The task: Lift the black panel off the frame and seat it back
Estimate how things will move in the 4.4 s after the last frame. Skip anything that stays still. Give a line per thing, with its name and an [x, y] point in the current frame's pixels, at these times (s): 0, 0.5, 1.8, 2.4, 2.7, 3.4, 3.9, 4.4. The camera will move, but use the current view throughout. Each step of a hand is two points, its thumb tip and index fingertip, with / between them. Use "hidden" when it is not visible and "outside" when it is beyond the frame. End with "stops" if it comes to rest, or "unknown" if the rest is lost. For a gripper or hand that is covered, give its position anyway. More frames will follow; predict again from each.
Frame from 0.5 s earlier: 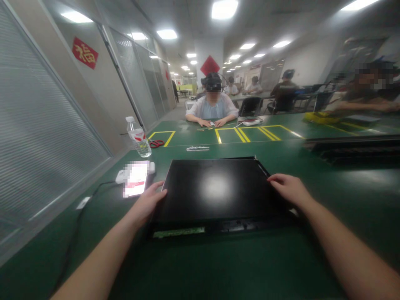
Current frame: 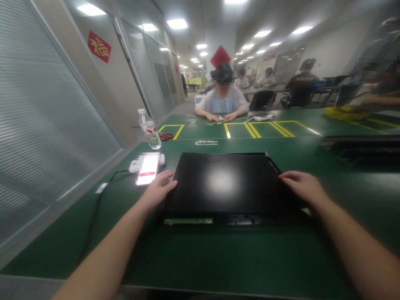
left hand: [180, 181]/[177, 174] [181, 186]/[179, 181] [179, 188]/[179, 177] [174, 184]/[175, 181] [172, 184]/[173, 182] [168, 183]/[174, 179] [170, 176]/[169, 170] [176, 181]/[170, 168]

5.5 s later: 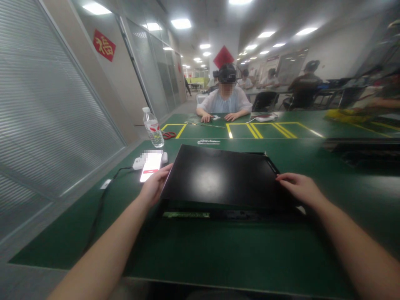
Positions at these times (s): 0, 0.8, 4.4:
black flat display panel: [223, 175] [226, 172] [309, 156]
left hand: [173, 173]/[180, 164] [178, 176]/[176, 158] [187, 186]/[187, 177]
right hand: [280, 181]/[277, 182] [284, 174]/[282, 171] [331, 171]/[338, 167]

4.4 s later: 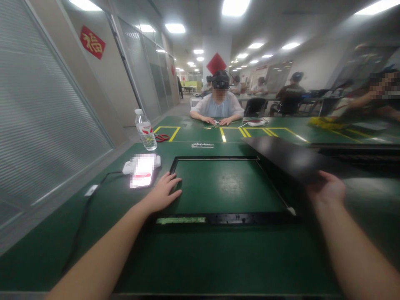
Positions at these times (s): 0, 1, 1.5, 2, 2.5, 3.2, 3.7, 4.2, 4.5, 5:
black flat display panel: [297, 160] [228, 178] [226, 179] [223, 178] [215, 173] [215, 179] [218, 181] [217, 183] [215, 182] [213, 179]
left hand: [181, 191]/[182, 181] [171, 174]/[176, 172] [171, 173]/[169, 171] [173, 177]/[173, 169] [167, 174]/[166, 161] [171, 179]/[168, 169] [173, 179]/[170, 171] [174, 180]/[170, 174] [173, 177]/[169, 174] [174, 176]/[169, 171]
right hand: [316, 173]/[322, 171] [274, 174]/[272, 173] unknown

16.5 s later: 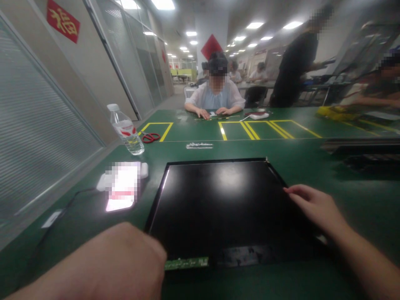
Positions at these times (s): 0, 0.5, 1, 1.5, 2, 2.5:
black flat display panel: [221, 201] [223, 198] [223, 193] [223, 193] stops

